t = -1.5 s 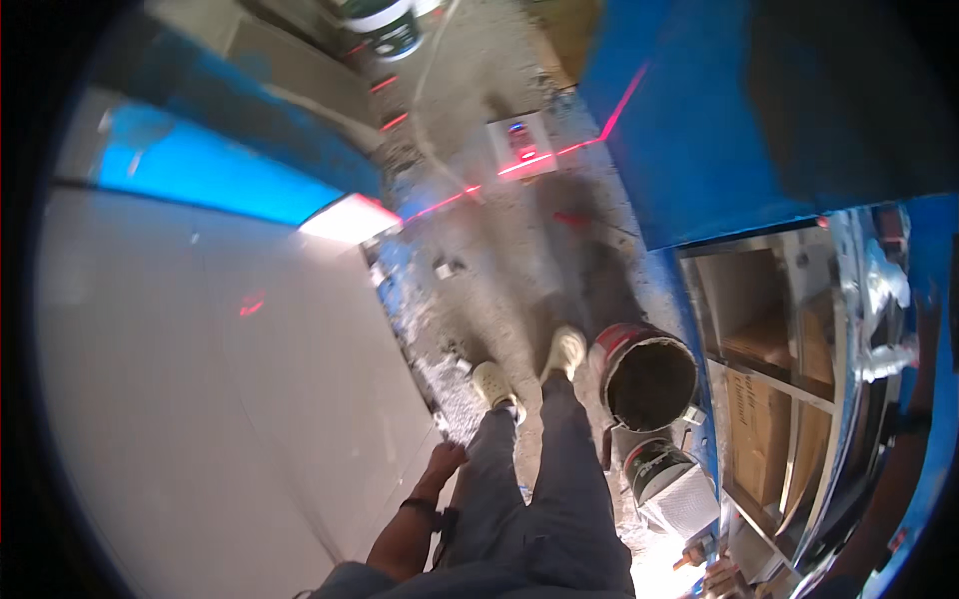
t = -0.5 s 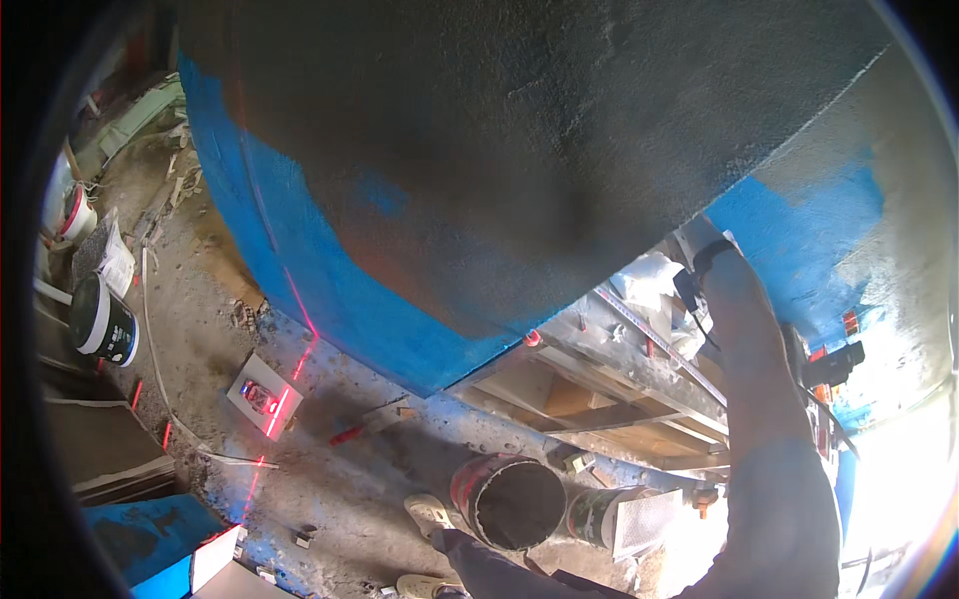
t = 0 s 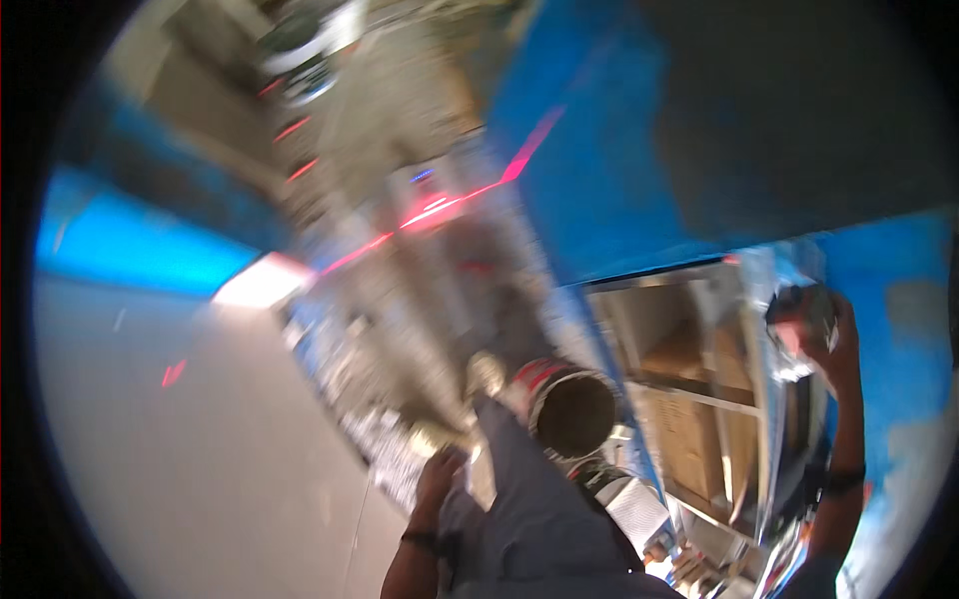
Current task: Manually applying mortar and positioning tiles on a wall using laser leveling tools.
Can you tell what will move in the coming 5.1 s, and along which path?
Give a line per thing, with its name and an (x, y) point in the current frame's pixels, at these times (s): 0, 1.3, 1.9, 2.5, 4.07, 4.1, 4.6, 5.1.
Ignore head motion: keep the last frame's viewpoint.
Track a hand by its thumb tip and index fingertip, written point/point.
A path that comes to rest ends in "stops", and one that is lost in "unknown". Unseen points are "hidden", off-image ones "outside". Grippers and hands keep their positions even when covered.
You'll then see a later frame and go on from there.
grey laser level with green beam: (802, 319) (301, 375) (308, 371) (304, 374) (310, 359) stops
small stack of white tile offcuts: (360, 325) (360, 325) (360, 325) (355, 317) (389, 295) stops
left hand: (437, 468)/(436, 468) (315, 403)/(299, 377) (312, 382)/(308, 360) (308, 382)/(307, 360) (308, 354)/(302, 350) (309, 354)/(304, 350) (319, 371)/(298, 342) (317, 367)/(300, 346)
right hand: (783, 331)/(808, 286) (339, 371)/(342, 342) (354, 360)/(348, 348) (348, 340)/(343, 337) (326, 358)/(320, 346) stops

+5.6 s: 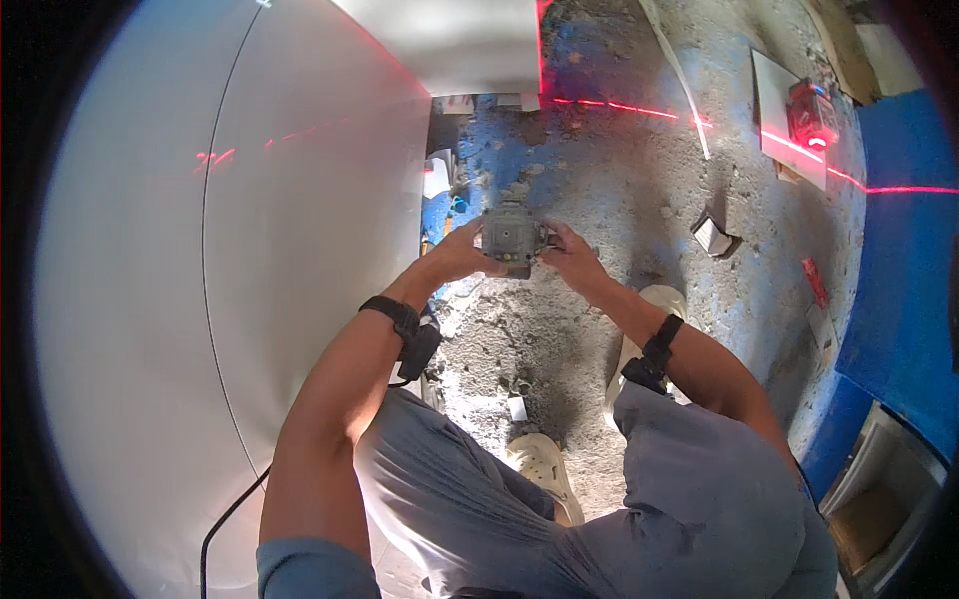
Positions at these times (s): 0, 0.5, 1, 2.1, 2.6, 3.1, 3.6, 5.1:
left hand: (507, 272)/(502, 227) (509, 274)/(499, 219) (506, 271)/(489, 218) (525, 277)/(514, 246) (519, 280)/(498, 239) (485, 279)/(487, 223) (494, 244)/(503, 209) (489, 279)/(485, 248)
right hand: (540, 254)/(540, 224) (543, 235)/(543, 222) (538, 236)/(538, 221) (549, 234)/(542, 223) (549, 236)/(542, 223) (556, 232)/(552, 221) (554, 236)/(549, 227) (523, 272)/(540, 209)

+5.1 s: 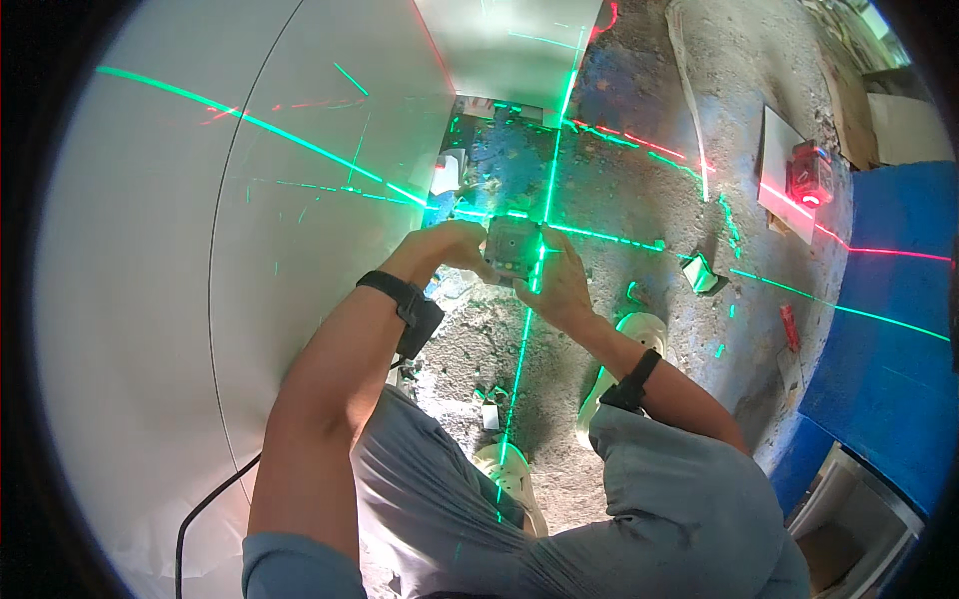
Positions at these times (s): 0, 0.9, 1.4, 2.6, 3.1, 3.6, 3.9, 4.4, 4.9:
left hand: (485, 284)/(482, 252) (489, 280)/(481, 252) (486, 281)/(479, 255) (484, 284)/(484, 231) (489, 274)/(479, 225) (509, 276)/(500, 231) (513, 278)/(509, 233) (498, 285)/(497, 228) (489, 287)/(472, 235)
right hand: (519, 281)/(547, 223) (517, 274)/(547, 216) (516, 275)/(538, 221) (536, 317)/(525, 276) (529, 299)/(545, 271) (524, 276)/(531, 260) (523, 274)/(529, 261) (541, 278)/(556, 258) (559, 289)/(572, 267)

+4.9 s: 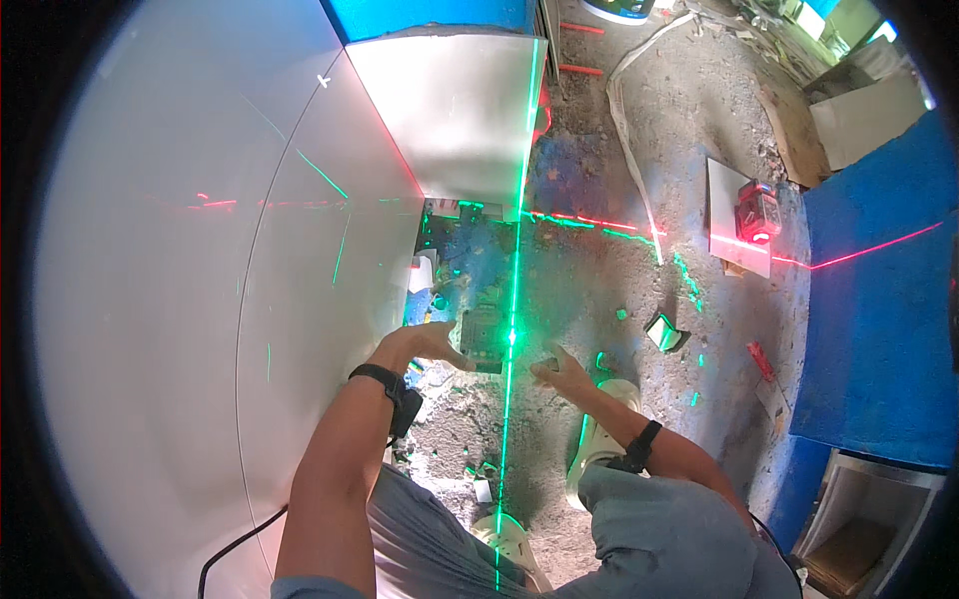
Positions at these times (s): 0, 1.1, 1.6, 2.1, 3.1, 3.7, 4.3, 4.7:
left hand: (469, 372)/(450, 325) (469, 368)/(454, 330) (462, 216)/(448, 199) (404, 85)/(393, 29) (403, 95)/(388, 33) (404, 97)/(384, 35) (408, 97)/(387, 36) (437, 127)/(400, 65)
right hand: (533, 368)/(544, 345) (526, 382)/(539, 340) (594, 283)/(595, 253) (572, 84)/(567, 74) (554, 89)/(537, 52) (553, 92)/(538, 56) (554, 95)/(542, 58) (561, 91)/(537, 52)

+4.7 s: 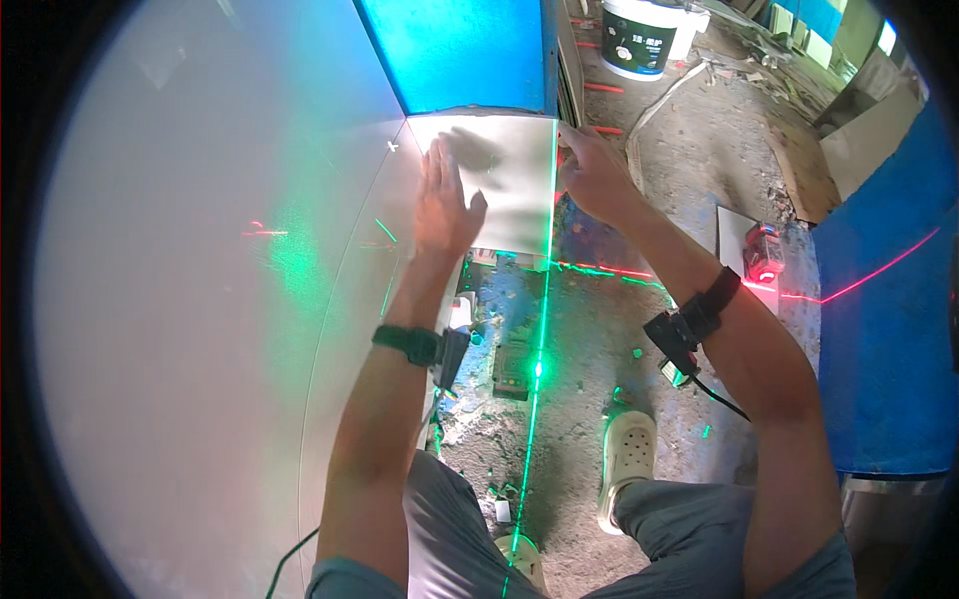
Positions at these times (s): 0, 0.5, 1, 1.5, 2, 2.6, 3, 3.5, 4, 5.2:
left hand: (477, 188)/(447, 136) (463, 241)/(465, 243) (480, 233)/(491, 244) (480, 227)/(490, 244) (480, 227)/(495, 243) (482, 227)/(498, 243) (484, 227)/(499, 241) (483, 225)/(498, 243) (482, 225)/(498, 242) (473, 233)/(492, 252)
right hand: (574, 159)/(555, 126) (554, 132)/(561, 132) (553, 124)/(562, 127) (554, 134)/(558, 129) (565, 135)/(559, 124) (564, 135)/(559, 124) (567, 134)/(562, 123) (563, 135)/(558, 124) (561, 134)/(557, 124) (548, 130)/(556, 129)

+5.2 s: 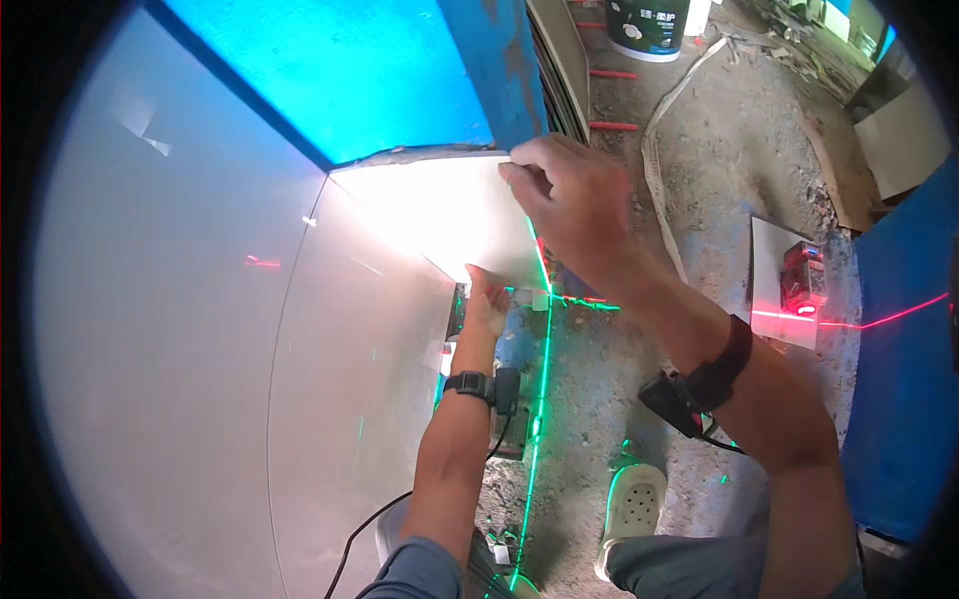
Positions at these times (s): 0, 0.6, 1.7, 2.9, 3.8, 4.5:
narrow white wall tile: (457, 214) (465, 211) (463, 215) (459, 216) (443, 243) (443, 243)
left hand: (465, 267)/(493, 280) (459, 268)/(492, 282) (469, 265)/(498, 279) (468, 267)/(497, 281) (478, 297)/(479, 303) (535, 422)/(500, 358)
right hand: (511, 169)/(523, 165) (504, 166)/(517, 162) (507, 171)/(517, 156) (510, 172)/(521, 161) (585, 162)/(595, 155) (691, 220)/(697, 215)

